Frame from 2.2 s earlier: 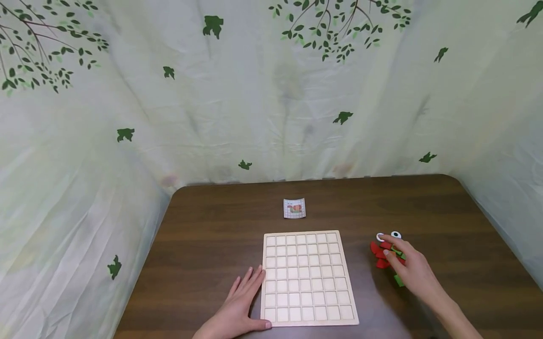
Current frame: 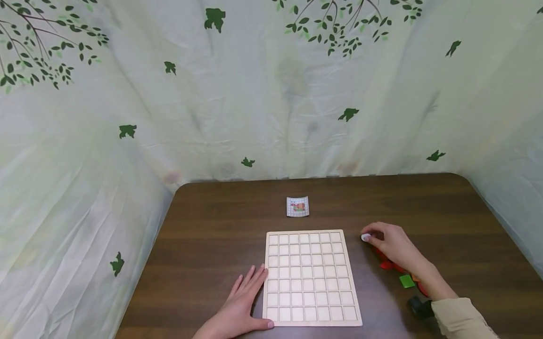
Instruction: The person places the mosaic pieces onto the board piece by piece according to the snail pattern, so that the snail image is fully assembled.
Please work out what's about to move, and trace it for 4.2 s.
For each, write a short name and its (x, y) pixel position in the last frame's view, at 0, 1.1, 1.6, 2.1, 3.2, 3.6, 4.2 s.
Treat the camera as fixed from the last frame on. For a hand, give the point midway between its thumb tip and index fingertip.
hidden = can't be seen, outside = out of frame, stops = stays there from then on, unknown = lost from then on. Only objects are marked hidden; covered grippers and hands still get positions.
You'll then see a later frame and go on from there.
white eye mosaic piece: (366, 237) (309, 242) (290, 246) (284, 247) stops
right hand: (354, 237) (301, 242) (283, 244) (276, 245) (288, 239) (311, 233) (353, 228)

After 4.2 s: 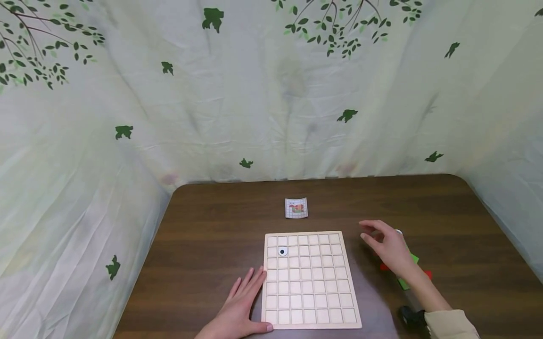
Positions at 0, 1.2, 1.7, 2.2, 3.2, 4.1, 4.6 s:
white eye mosaic piece: (400, 233) (397, 232) (393, 234) (385, 231) (332, 238) (298, 247) (293, 250)
right hand: (352, 230) (384, 231) (381, 236) (375, 231) (324, 237) (290, 247) (285, 248)

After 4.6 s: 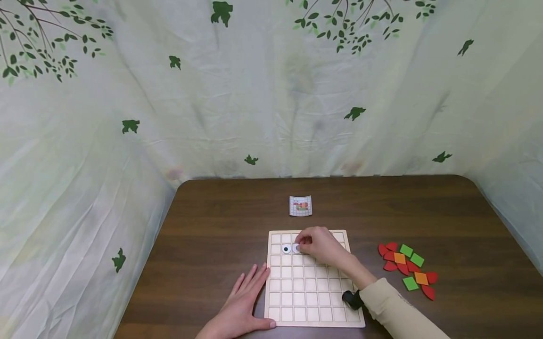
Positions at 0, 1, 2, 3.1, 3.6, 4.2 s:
right hand: (289, 246) (301, 246) (359, 244) (369, 245) stops

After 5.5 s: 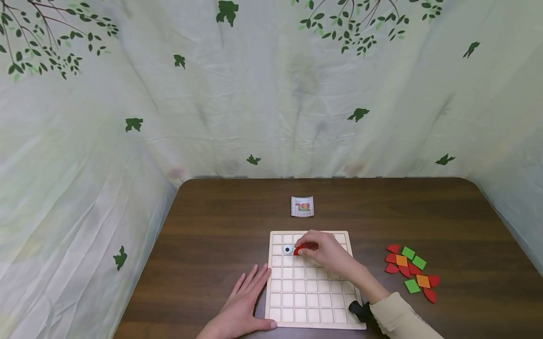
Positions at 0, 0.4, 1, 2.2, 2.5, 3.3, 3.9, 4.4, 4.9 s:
red quarter-circle mosaic piece: (297, 251) (288, 257) (287, 261) stops
right hand: (289, 251) (281, 256) (279, 259) (311, 251) (334, 248) (374, 246) (385, 248) stops

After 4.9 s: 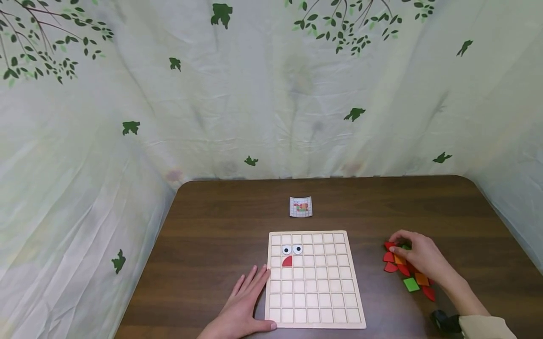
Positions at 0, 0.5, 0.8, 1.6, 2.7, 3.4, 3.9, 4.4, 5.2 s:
red quarter-circle mosaic piece: (389, 246) (371, 241) (355, 242) (308, 253) (297, 261) stops
right hand: (381, 247) (360, 243) (345, 244) (299, 254) (288, 259) (306, 257) (340, 256) (371, 254) (378, 258)

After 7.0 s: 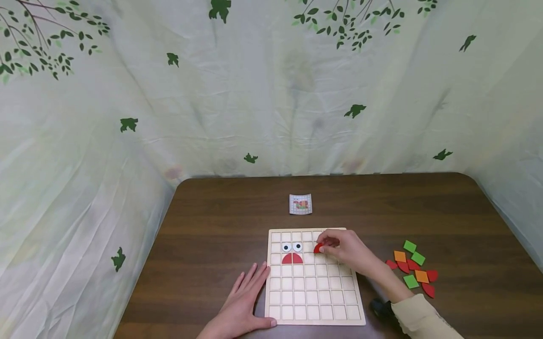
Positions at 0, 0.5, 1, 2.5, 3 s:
red quarter-circle mosaic piece: (319, 249) (309, 256) stops
right hand: (310, 248) (302, 254) (302, 257) (365, 263) (376, 268)

